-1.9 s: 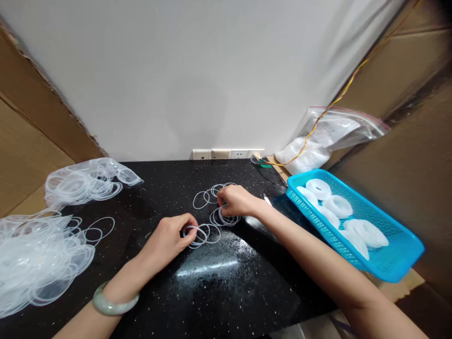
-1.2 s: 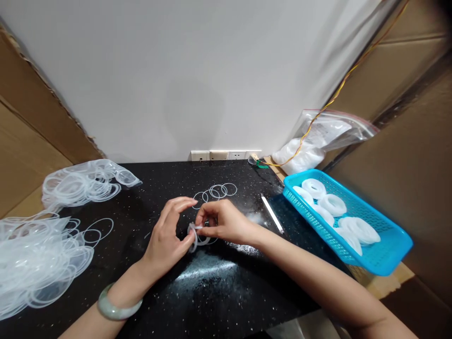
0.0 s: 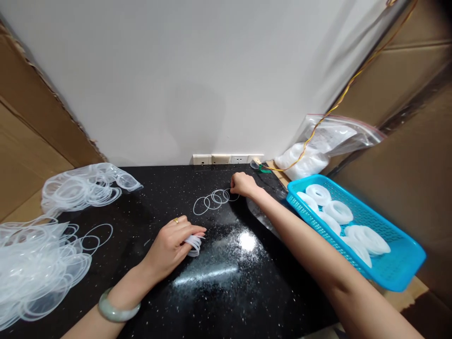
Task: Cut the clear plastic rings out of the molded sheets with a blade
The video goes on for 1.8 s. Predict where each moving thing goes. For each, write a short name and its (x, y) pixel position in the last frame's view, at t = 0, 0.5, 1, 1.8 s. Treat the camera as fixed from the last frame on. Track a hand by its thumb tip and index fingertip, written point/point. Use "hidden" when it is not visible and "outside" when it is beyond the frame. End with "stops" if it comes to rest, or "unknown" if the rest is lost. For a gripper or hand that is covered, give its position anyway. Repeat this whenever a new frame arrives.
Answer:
small bunch of thin clear rings: (216, 200) (212, 200) (209, 203) (197, 204)
right hand: (234, 190)/(233, 189) (223, 193)/(222, 191) (215, 196)/(213, 194) (204, 201)/(202, 198)

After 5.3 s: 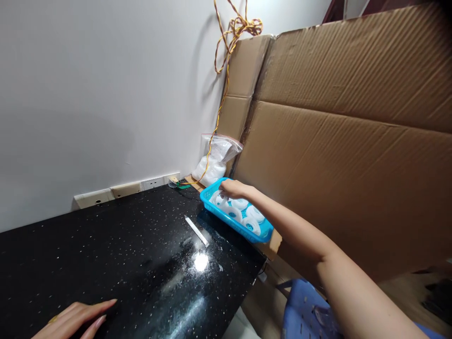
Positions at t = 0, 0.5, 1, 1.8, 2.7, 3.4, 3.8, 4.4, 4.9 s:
clear molded sheet of rings: outside outside outside outside outside (67, 211) (73, 198) (101, 246) (110, 245)
right hand: (223, 196)/(224, 198) (251, 232)/(241, 217) (220, 206)/(221, 199) (137, 233)/(147, 230) outside outside/(14, 167) (61, 118)/(65, 137) (120, 137)/(117, 146) (96, 187)/(126, 184)

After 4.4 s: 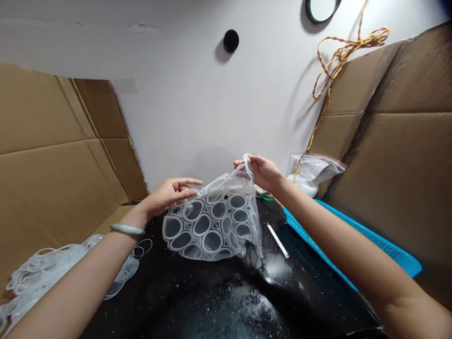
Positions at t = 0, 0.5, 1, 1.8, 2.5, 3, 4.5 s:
clear molded sheet of rings: (212, 219) (215, 221) (216, 220) (220, 210) (211, 214) (219, 248) (216, 243)
left hand: (199, 192)/(199, 190) (197, 184)/(186, 194) (188, 193)/(183, 188) (166, 179)/(161, 176) (152, 156)/(148, 152) (185, 199)/(184, 202) (209, 243)/(211, 222)
right hand: (247, 155)/(245, 160) (235, 179)/(243, 181) (247, 186)/(248, 178) (264, 168)/(264, 169) (267, 148)/(268, 151) (242, 195)/(239, 196) (223, 246)/(220, 224)

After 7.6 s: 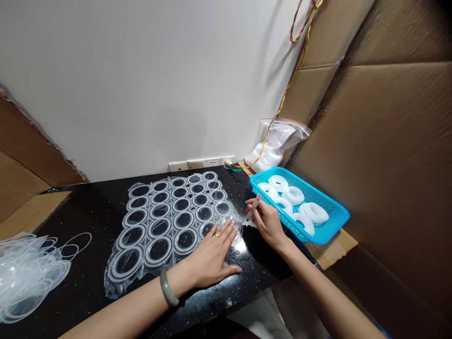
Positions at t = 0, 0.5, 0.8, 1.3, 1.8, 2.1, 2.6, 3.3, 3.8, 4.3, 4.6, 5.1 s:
slim silver utility knife: (253, 208) (235, 217) (198, 229) (154, 244) (141, 241) (141, 249) (144, 250) (149, 270) (158, 206) (149, 221) (149, 223) (147, 216)
left hand: (244, 272)/(242, 230) (238, 305)/(252, 285) (139, 305)/(151, 283) (113, 328)/(124, 293) (116, 325)/(129, 291) (113, 326)/(130, 292) (115, 326)/(131, 294) (116, 326)/(130, 295) (110, 322)/(126, 291) (125, 282)/(135, 260) stops
right hand: (251, 206)/(246, 205) (228, 215)/(221, 204) (198, 221)/(189, 221) (136, 246)/(136, 210) (117, 254)/(118, 261) (115, 266)/(120, 271) (114, 274)/(119, 278) (123, 275)/(117, 277) (133, 215)/(134, 217) (123, 239)/(131, 244) (124, 242)/(131, 247) (129, 218)/(129, 220)

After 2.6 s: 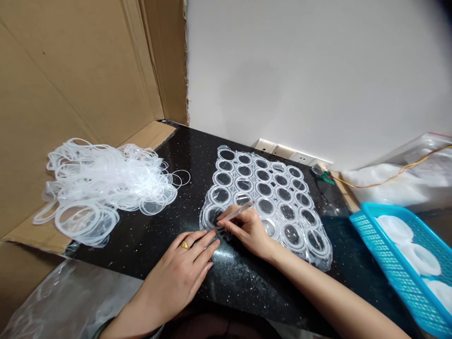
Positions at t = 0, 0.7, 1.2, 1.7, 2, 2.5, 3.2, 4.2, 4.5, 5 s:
slim silver utility knife: (236, 212) (234, 232) (255, 176) (239, 186) (238, 187) (235, 179) (238, 172) (234, 177) stops
left hand: (208, 261)/(222, 244) (208, 261)/(221, 244) (207, 256)/(222, 240) (217, 230)/(226, 216) (217, 229)/(226, 216) (216, 232)/(224, 217) (220, 205)/(226, 194) stops
right hand: (221, 221)/(219, 225) (223, 226)/(214, 222) (241, 175)/(235, 177) (224, 193)/(222, 199) (223, 195)/(222, 201) (228, 175)/(224, 175) (226, 176)/(223, 182) stops

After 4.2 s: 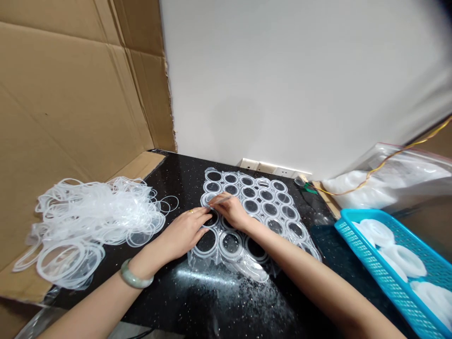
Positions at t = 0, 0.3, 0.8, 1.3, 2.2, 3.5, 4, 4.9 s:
slim silver utility knife: (220, 199) (219, 199) (222, 197) (223, 196) (231, 172) (225, 181) (225, 174) (230, 169)
left hand: (209, 228)/(214, 216) (208, 228)/(214, 216) (208, 229)/(214, 216) (208, 229)/(214, 216) (207, 229)/(214, 216) (209, 208)/(214, 202) (208, 208)/(213, 204) (211, 194)/(215, 188)
right hand: (211, 203)/(209, 208) (210, 205)/(208, 208) (211, 202)/(208, 207) (211, 202)/(210, 209) (225, 170)/(221, 170) (213, 186)/(213, 191) (219, 174)/(215, 174) (219, 178)/(216, 179)

